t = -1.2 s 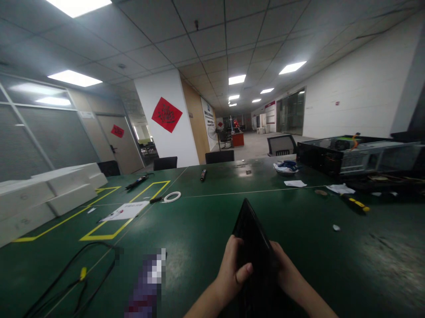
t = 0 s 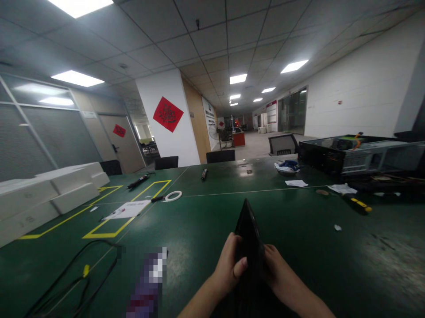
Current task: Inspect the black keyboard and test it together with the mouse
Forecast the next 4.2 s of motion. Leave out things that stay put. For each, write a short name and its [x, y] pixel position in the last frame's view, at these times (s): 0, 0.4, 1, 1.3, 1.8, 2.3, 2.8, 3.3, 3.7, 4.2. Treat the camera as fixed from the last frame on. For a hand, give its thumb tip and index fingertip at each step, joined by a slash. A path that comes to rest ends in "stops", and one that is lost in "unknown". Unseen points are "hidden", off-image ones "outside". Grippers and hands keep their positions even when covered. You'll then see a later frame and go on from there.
black keyboard: [250, 252] [263, 261] [263, 268] [263, 269] [263, 269] [263, 267] [263, 267] [263, 268] [264, 268] [261, 257]
left hand: [248, 261]/[246, 246] [254, 265]/[249, 246] [239, 250]/[237, 255] [244, 259]/[239, 259] [243, 256]/[239, 259] [243, 256]/[241, 261] [242, 258]/[243, 260] [237, 264]/[245, 259] [235, 254]/[234, 247] [241, 258]/[240, 242]

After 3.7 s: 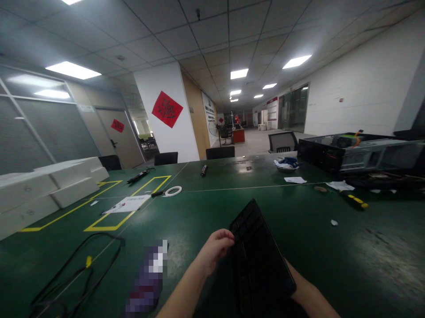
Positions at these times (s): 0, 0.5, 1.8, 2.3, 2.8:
black keyboard: [262, 260] [259, 249] [186, 213] stops
left hand: [234, 246]/[233, 239] [240, 251]/[239, 236] [149, 237]/[156, 221] [152, 228]/[148, 231] [184, 214]/[182, 215]
right hand: [256, 249]/[251, 248] [258, 248]/[251, 244] [325, 249]/[325, 233] stops

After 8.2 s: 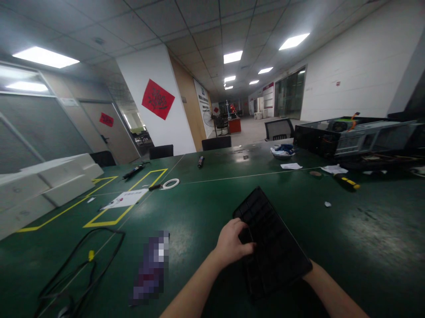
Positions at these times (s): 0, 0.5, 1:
black keyboard: [269, 243] [184, 197] [180, 202]
left hand: [254, 246]/[251, 233] [186, 199]/[180, 203] [179, 207]/[181, 201]
right hand: [264, 241]/[260, 235] [263, 248]/[256, 220] [264, 250]/[256, 222]

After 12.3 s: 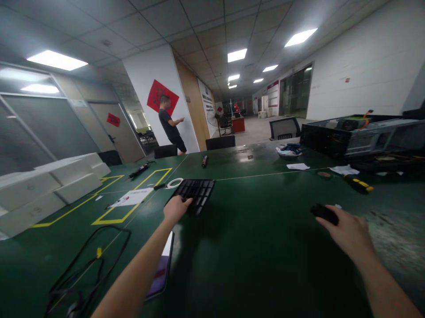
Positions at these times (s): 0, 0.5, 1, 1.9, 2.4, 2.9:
black keyboard: [193, 195] [175, 202] [175, 205] [175, 205] [177, 203] [195, 195]
black computer mouse: [325, 214] [324, 216] [323, 219] [321, 219] [320, 219] [306, 214]
left hand: [192, 199]/[185, 205] [176, 200]/[171, 203] [228, 239]/[242, 225] [184, 198]/[184, 201] [176, 206]/[172, 207] [199, 199]/[196, 201]

